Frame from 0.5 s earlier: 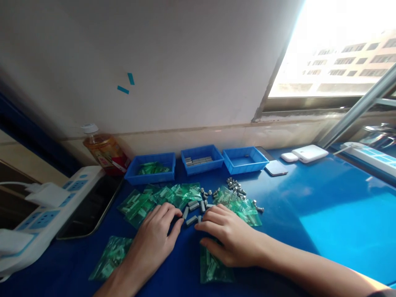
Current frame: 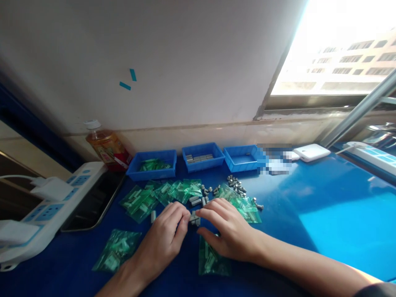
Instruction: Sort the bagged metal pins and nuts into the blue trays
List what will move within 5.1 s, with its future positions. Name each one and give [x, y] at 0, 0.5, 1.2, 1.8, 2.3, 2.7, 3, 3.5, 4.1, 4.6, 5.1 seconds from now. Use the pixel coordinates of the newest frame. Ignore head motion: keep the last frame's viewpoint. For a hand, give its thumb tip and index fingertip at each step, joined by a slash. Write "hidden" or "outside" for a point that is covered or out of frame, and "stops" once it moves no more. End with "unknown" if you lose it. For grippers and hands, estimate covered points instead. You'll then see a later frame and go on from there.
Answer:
silver metal cylinder: [187, 214] [191, 222] [198, 154] [204, 153] hidden hidden hidden hidden hidden hidden hidden
silver metal cylinder: [192, 219] [192, 219] [192, 219] [192, 219] [192, 219] [192, 219] [192, 219] [191, 218] [199, 226] [191, 202] [195, 154]
left hand: [188, 214]/[190, 225] [189, 217]/[191, 233] [189, 226]/[196, 220] [189, 222]/[195, 221] [189, 223]/[194, 223] [189, 223]/[194, 223] [189, 223]/[196, 215] [188, 220]/[191, 221] [196, 229]/[196, 223] [188, 216]/[192, 212] [188, 232]/[197, 219]
right hand: [202, 231]/[197, 219] [199, 234]/[190, 228] [202, 155]/[198, 155] [203, 153]/[203, 155] [192, 150]/[197, 157] [189, 153]/[194, 159] [190, 151]/[196, 160] [203, 171]/[198, 170] [200, 226]/[201, 226] [196, 200]/[194, 200] [197, 153]/[196, 151]

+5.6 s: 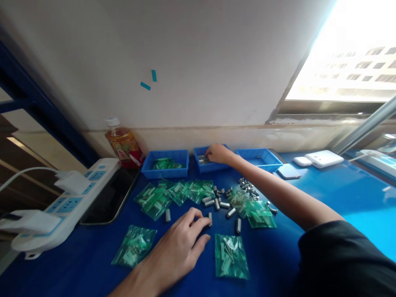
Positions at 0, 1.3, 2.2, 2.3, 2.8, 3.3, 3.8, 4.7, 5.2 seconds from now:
silver metal cylinder: [210, 219] [210, 212] [217, 209] [219, 192] [214, 155] hidden hidden hidden hidden
silver metal cylinder: [209, 203] [209, 203] [209, 203] [209, 203] [209, 203] [210, 205] [213, 208] [221, 148] [217, 156]
left hand: [206, 235]/[214, 223] [202, 218]/[208, 222] [213, 208]/[213, 218] [214, 210]/[215, 216] [215, 222]/[219, 225] [207, 215]/[211, 202] [210, 212]/[208, 210] [201, 208]/[202, 201] [206, 209]/[203, 204]
right hand: [211, 157]/[205, 157] [218, 225]/[212, 215] [219, 210]/[216, 207] [221, 189]/[217, 188] [217, 154]/[213, 154] [217, 155]/[212, 154] [225, 222]/[215, 214] [220, 149]/[220, 148] [220, 153]/[217, 154]

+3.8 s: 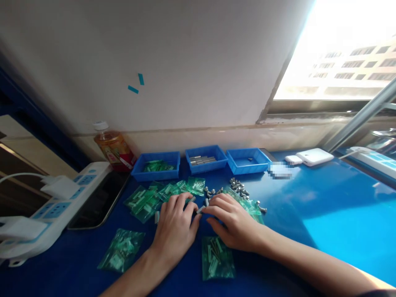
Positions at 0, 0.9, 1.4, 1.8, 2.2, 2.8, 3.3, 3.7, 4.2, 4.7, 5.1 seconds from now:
silver metal cylinder: [201, 210] [212, 149] [209, 157] hidden hidden hidden hidden hidden hidden hidden hidden
silver metal cylinder: hidden [191, 201] [196, 208] [199, 218] [206, 235] [201, 219] [205, 152] [203, 154] [205, 157] hidden hidden
left hand: [197, 213]/[196, 211] [189, 210]/[191, 202] [194, 211]/[191, 205] [197, 216]/[195, 224] [204, 227]/[203, 246] [197, 222]/[198, 223] [177, 207]/[173, 212] [170, 214]/[166, 221] [167, 211]/[163, 218] [154, 221]/[148, 220] [161, 213]/[158, 219]
right hand: [210, 222]/[200, 215] [210, 150]/[211, 149] [211, 154]/[208, 155] [211, 196]/[206, 189] [211, 241]/[207, 238] [204, 228]/[201, 222] [207, 153]/[205, 151] [207, 154]/[206, 154] [209, 157]/[202, 158] [212, 158]/[205, 156] [211, 157]/[206, 158]

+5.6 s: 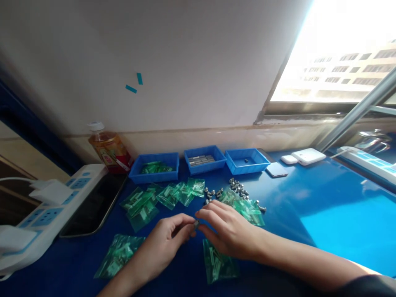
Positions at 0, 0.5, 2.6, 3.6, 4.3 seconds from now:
left hand: [196, 225]/[199, 232] [193, 218]/[190, 225] [196, 244]/[200, 243] [195, 227]/[202, 223] [210, 212]/[205, 206]
right hand: [201, 230]/[196, 228] [194, 228]/[194, 223] [206, 153]/[209, 156] [209, 165]/[209, 165] [248, 197]/[243, 197]

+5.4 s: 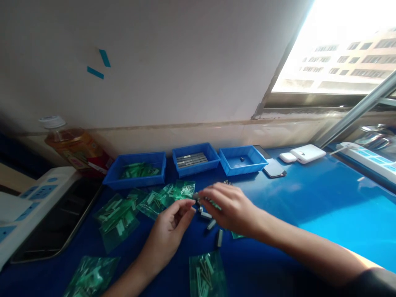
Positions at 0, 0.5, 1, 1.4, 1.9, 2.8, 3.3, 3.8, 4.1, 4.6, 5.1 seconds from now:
silver metal cylinder: [197, 196] [205, 150] [207, 154] [207, 154] hidden hidden hidden hidden hidden hidden hidden
silver metal cylinder: [206, 215] [206, 215] [206, 215] [207, 216] [202, 216] [218, 152] [210, 158] [211, 159] [211, 159] hidden hidden
silver metal cylinder: [212, 224] [212, 224] [212, 224] [212, 224] [212, 224] [212, 224] [211, 222] [211, 221] [211, 221] [206, 216] [203, 213]
left hand: [194, 210]/[196, 205] [200, 227]/[205, 225] [201, 228]/[207, 222] [200, 228]/[207, 219] [197, 214]/[200, 222] [202, 230]/[214, 223] [202, 233]/[213, 225] [201, 234]/[212, 225] [203, 234]/[212, 225] [200, 215]/[201, 221] [201, 220]/[202, 212]
right hand: [204, 194]/[199, 193] [207, 151]/[206, 150] [211, 155]/[207, 154] [210, 155]/[209, 155] [209, 195]/[202, 189] [214, 157]/[214, 155] [212, 162]/[210, 157] [213, 161]/[211, 162] [215, 158]/[212, 162] [210, 165]/[206, 166] [209, 218]/[207, 217]

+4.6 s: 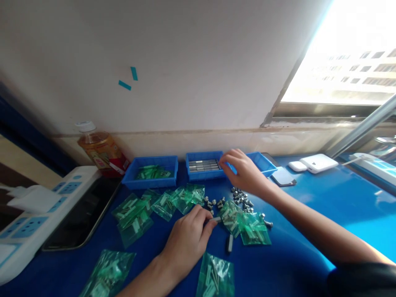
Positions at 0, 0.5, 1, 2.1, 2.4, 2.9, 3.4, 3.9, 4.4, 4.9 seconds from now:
nearly empty blue tray: [257, 164] [257, 164] [257, 164] [262, 170] [261, 171] stops
silver metal cylinder: [217, 220] [215, 218] [240, 186] [232, 181] [235, 177] [225, 207] [207, 222] [189, 162] [189, 163] [191, 172]
left hand: [212, 218]/[213, 225] [214, 223]/[214, 215] [229, 178]/[225, 167] [205, 185]/[209, 174] [201, 185]/[202, 184] [210, 214]/[211, 200] [204, 222]/[206, 236] [210, 228]/[213, 225] [211, 232]/[215, 230] [204, 217]/[212, 204]
right hand: [222, 170]/[218, 171] [222, 221]/[219, 220] [245, 192]/[242, 192] [238, 183]/[236, 181] [240, 180]/[237, 178] [233, 211]/[230, 209] [215, 228]/[209, 224] [191, 162]/[188, 162] [191, 165]/[191, 163] [226, 222]/[224, 222]

